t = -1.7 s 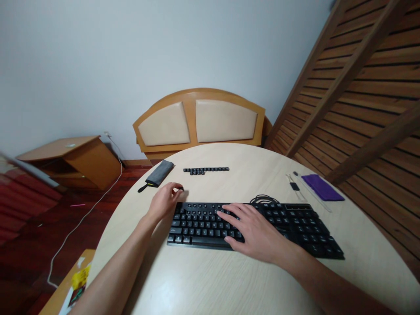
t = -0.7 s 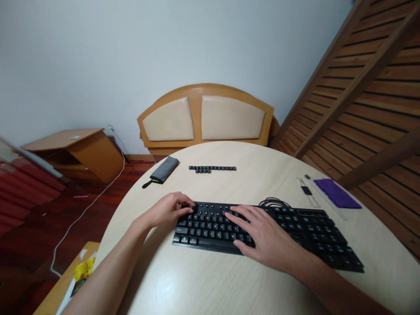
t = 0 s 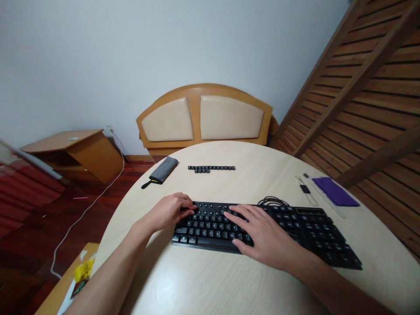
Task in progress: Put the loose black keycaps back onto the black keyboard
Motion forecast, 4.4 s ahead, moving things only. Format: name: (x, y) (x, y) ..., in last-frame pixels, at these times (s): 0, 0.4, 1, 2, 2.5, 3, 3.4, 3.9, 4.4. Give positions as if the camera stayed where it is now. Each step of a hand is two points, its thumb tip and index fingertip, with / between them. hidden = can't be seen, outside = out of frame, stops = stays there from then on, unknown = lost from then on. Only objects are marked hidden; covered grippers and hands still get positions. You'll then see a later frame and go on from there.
black keycap: (208, 171) (208, 171) (208, 171) (208, 171) (208, 171) (208, 172) (216, 199) (217, 209) (214, 210)
left hand: (195, 211)/(197, 211) (193, 210)/(196, 211) (194, 211)/(194, 213) (217, 236)/(208, 200) stops
right hand: (236, 238)/(224, 214) (236, 239)/(224, 215) (236, 238)/(223, 215) (231, 224)/(223, 210) (211, 178)/(210, 171) (210, 177)/(210, 175) (217, 199)/(215, 199) (218, 211)/(217, 210) (218, 212)/(217, 209)

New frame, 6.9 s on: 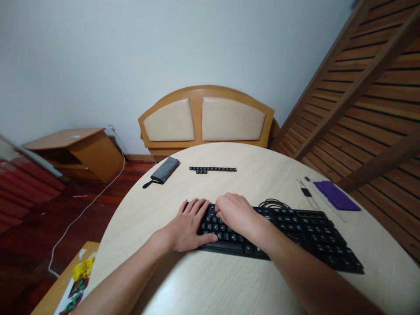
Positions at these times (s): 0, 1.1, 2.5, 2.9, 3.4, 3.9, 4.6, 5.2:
black keycap: (198, 172) (198, 172) (202, 208) (201, 208) (201, 209) stops
left hand: (218, 238)/(211, 202) (197, 181)/(197, 176) (199, 210)/(201, 210) (198, 210)/(200, 211) stops
right hand: (220, 209)/(218, 212) (228, 222)/(219, 216) (228, 224)/(218, 217) (229, 221)/(217, 214) (215, 225)/(204, 214) (213, 229)/(202, 215) stops

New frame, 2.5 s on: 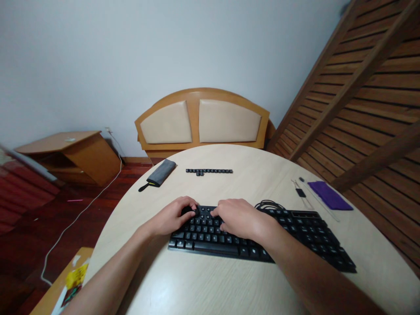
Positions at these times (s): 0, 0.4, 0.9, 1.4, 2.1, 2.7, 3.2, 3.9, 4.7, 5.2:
black keycap: (202, 174) (202, 174) (202, 174) (202, 174) (202, 174) (202, 174) (202, 174) (202, 174) (202, 175) (206, 200)
left hand: (195, 212)/(196, 212) (194, 212)/(196, 213) (194, 215)/(197, 214) (194, 215)/(197, 215) (195, 214)/(196, 216) (194, 215)/(197, 216) (194, 214)/(196, 216) (204, 238)/(203, 212) stops
right hand: (223, 225)/(214, 219) (224, 222)/(212, 216) (210, 227)/(200, 216) (208, 232)/(198, 217) (208, 232)/(198, 218) (206, 231)/(200, 220) (208, 231)/(201, 220) (209, 201)/(207, 197) (203, 180)/(203, 174) (208, 201)/(207, 201)

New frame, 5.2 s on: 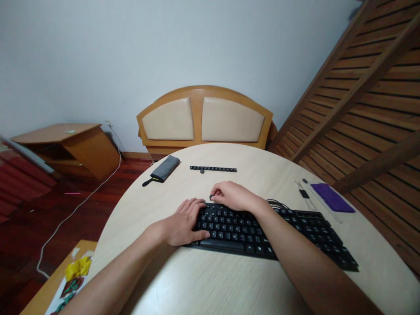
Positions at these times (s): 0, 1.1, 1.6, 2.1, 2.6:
black keycap: (211, 198) (212, 208) stops
right hand: (213, 198)/(212, 199) (212, 213)/(213, 211) (215, 208)/(214, 211) (213, 212)/(214, 212) (213, 213)/(216, 212)

